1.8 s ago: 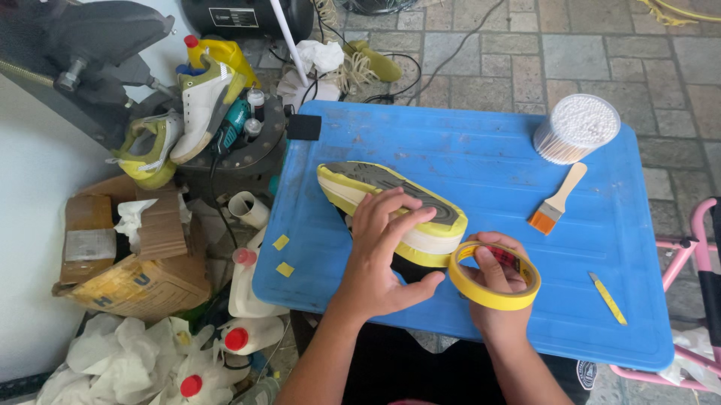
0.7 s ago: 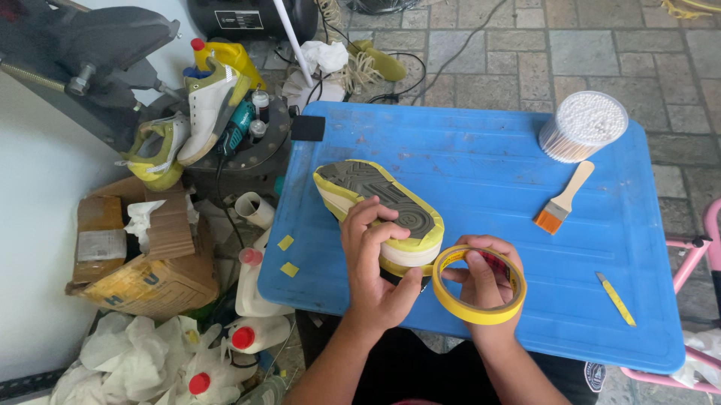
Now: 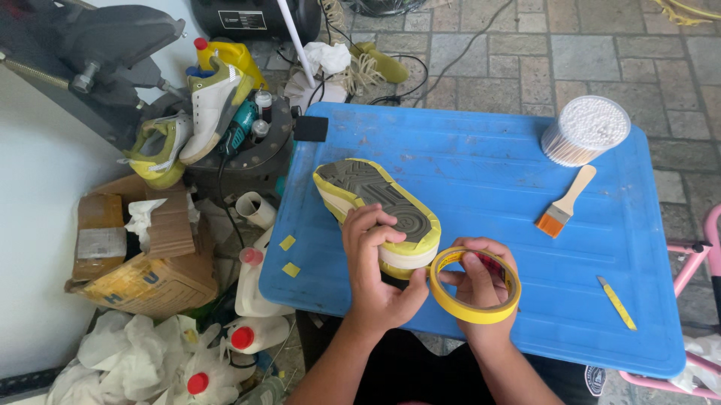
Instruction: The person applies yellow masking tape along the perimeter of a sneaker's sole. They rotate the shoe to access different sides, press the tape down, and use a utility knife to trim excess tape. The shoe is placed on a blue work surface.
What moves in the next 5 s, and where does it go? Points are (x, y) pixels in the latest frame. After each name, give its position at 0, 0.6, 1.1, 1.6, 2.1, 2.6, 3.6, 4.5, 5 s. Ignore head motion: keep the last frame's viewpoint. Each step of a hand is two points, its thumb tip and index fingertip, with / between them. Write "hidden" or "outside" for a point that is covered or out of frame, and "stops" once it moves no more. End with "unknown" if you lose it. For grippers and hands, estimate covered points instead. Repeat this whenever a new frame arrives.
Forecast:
yellow masking tape roll: (474, 283) (469, 285) (466, 284) (459, 286) (456, 293) (462, 284) (462, 276) (458, 279) (440, 283)
left hand: (418, 266)/(398, 237) (415, 270)/(385, 241) (414, 268)/(379, 243) (403, 273)/(369, 251) (404, 282)/(361, 257) (402, 282)/(374, 252) (395, 274)/(375, 241) (399, 274)/(371, 246) (385, 275)/(355, 247)
right hand: (472, 256)/(471, 241) (467, 256)/(465, 242) (463, 256)/(462, 241) (460, 254)/(446, 237) (439, 260)/(435, 247) (447, 250)/(442, 240) (451, 240)/(450, 229) (450, 242)/(451, 231) (422, 253)/(418, 236)

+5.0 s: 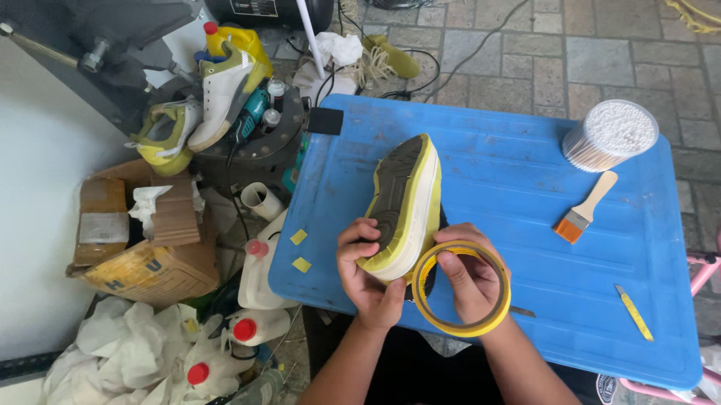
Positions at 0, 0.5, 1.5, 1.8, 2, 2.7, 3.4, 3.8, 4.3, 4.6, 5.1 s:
yellow masking tape roll: (461, 288) (474, 278) (468, 281) (468, 281) (469, 281) (460, 284) (476, 266) (470, 268) (471, 267) (464, 270) (463, 275)
left hand: (405, 277)/(374, 245) (422, 280)/(380, 246) (424, 279)/(383, 238) (421, 277)/(387, 240) (420, 272)/(389, 241) (416, 273)/(382, 245) (420, 279)/(387, 245) (428, 281)/(382, 246) (421, 276)/(384, 247) (418, 274)/(380, 252) (423, 272)/(380, 254)
right hand: (443, 256)/(440, 238) (451, 245)/(447, 238) (450, 247)/(447, 238) (450, 246)/(448, 238) (451, 245)/(448, 237) (451, 246)/(451, 240) (466, 230)/(466, 222) (462, 232)/(463, 222) (462, 232)/(464, 224) (458, 236)/(457, 226) (446, 245)/(445, 230)

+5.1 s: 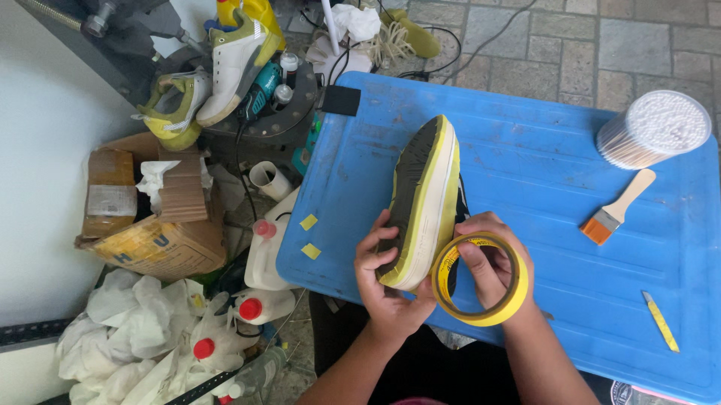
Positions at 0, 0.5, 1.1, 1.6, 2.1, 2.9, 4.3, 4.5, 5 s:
black sneaker with yellow-taped sole: (426, 204) (440, 214) (453, 225) stops
yellow masking tape roll: (480, 279) (488, 281) (489, 296) (484, 289) (481, 292) (495, 287) (494, 283) (490, 283) (498, 280)
left hand: (437, 274)/(393, 253) (427, 289)/(396, 258) (417, 285)/(401, 250) (414, 277)/(395, 240) (422, 277)/(394, 242) (427, 279)/(394, 245) (404, 276)/(396, 242) (426, 286)/(394, 243) (430, 278)/(400, 242)
right hand: (462, 246)/(462, 230) (475, 246)/(479, 232) (490, 260)/(500, 249) (486, 254)/(500, 243) (467, 264)/(496, 249) (488, 256)/(517, 247) (468, 258)/(523, 227) (469, 259)/(520, 225) (491, 249)/(524, 242)

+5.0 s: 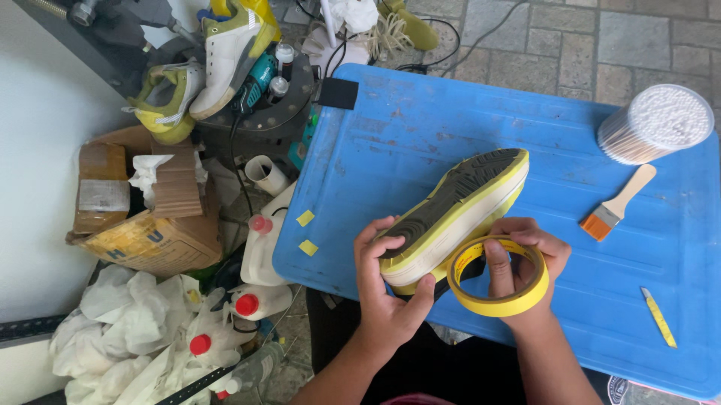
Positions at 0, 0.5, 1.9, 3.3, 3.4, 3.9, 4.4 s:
yellow masking tape roll: (498, 276) (499, 274) (496, 280) (465, 300) (472, 297) (485, 281) (489, 283)
left hand: (429, 275)/(398, 238) (438, 276)/(397, 240) (438, 269)/(399, 240) (412, 261)/(393, 226) (412, 261)/(394, 225) (413, 260)/(394, 225) (425, 267)/(396, 226)
right hand: (490, 244)/(524, 238) (491, 242)/(526, 238) (481, 250)/(517, 228) (468, 263)/(474, 256) (475, 260)/(480, 254) (492, 250)/(491, 246) (495, 249)/(494, 247)

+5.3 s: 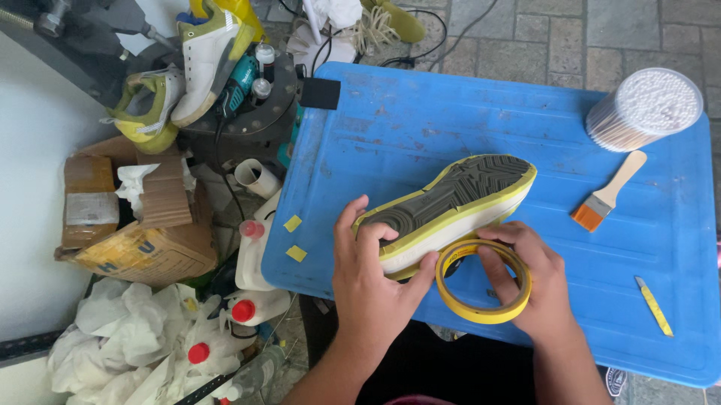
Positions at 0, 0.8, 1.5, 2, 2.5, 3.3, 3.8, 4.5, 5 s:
black sneaker with yellow-taped sole: (446, 214) (451, 216) (449, 213) (449, 212) (449, 208) (467, 213) stops
yellow masking tape roll: (483, 281) (474, 284) (465, 277) (460, 278) (461, 250) (495, 223) (504, 219) stops
yellow utility knife: (655, 306) (655, 306) (655, 306) (655, 306) (655, 306) (667, 304) (504, 271) (503, 271) (517, 273)
left hand: (430, 253)/(389, 231) (429, 256)/(385, 231) (422, 253)/(381, 232) (419, 249)/(377, 226) (423, 281)/(446, 242) (466, 259)/(472, 242) (472, 253)/(482, 233) (472, 248)/(482, 229) (471, 246)/(481, 230)
right hand: (482, 252)/(487, 234) (438, 331)/(448, 296) (432, 306)/(438, 296) (427, 305)/(431, 294) (443, 298)/(470, 254) (650, 298)/(663, 298) (503, 281)/(510, 270) (489, 281)/(492, 262) (490, 283)/(491, 261)

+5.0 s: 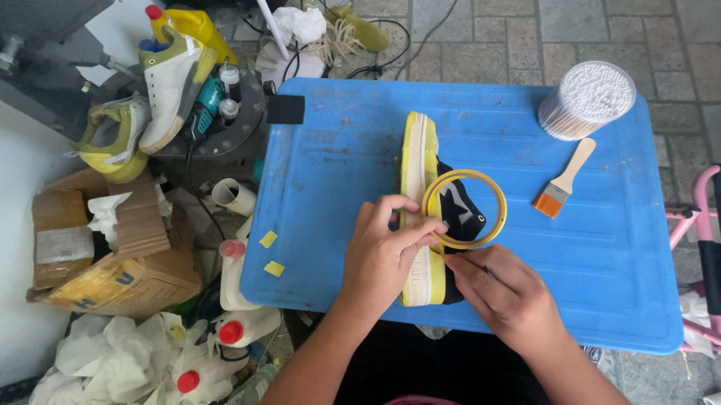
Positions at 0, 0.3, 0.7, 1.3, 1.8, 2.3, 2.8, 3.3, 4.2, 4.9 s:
black sneaker with yellow-taped sole: (428, 209) (427, 209) (427, 209) (427, 210) (425, 208) (422, 211) (429, 210) (422, 210) (441, 230) (439, 233)
yellow masking tape roll: (464, 209) (462, 209) (460, 209) (448, 222) (442, 214) (438, 218) (376, 183) (315, 192) (331, 204) (331, 204)
yellow utility knife: (473, 263) (469, 263) (458, 264) (505, 252) (505, 252) (505, 252) (505, 252) (505, 252) hidden hidden
left hand: (435, 242)/(442, 226) (435, 242)/(441, 226) (434, 243)/(439, 226) (427, 258)/(424, 232) (423, 246)/(423, 224) (427, 250)/(423, 233) (408, 211)/(399, 198) (334, 223)/(321, 220) (450, 290)/(422, 252) (444, 294)/(419, 257)
right hand: (456, 275)/(453, 254) (457, 281)/(453, 257) (467, 278)/(465, 261) (490, 259)/(498, 241) (432, 261)/(469, 232) (432, 261)/(464, 223) (429, 261)/(457, 217) (439, 269)/(455, 217) (478, 267)/(481, 217) (473, 275)/(476, 222)

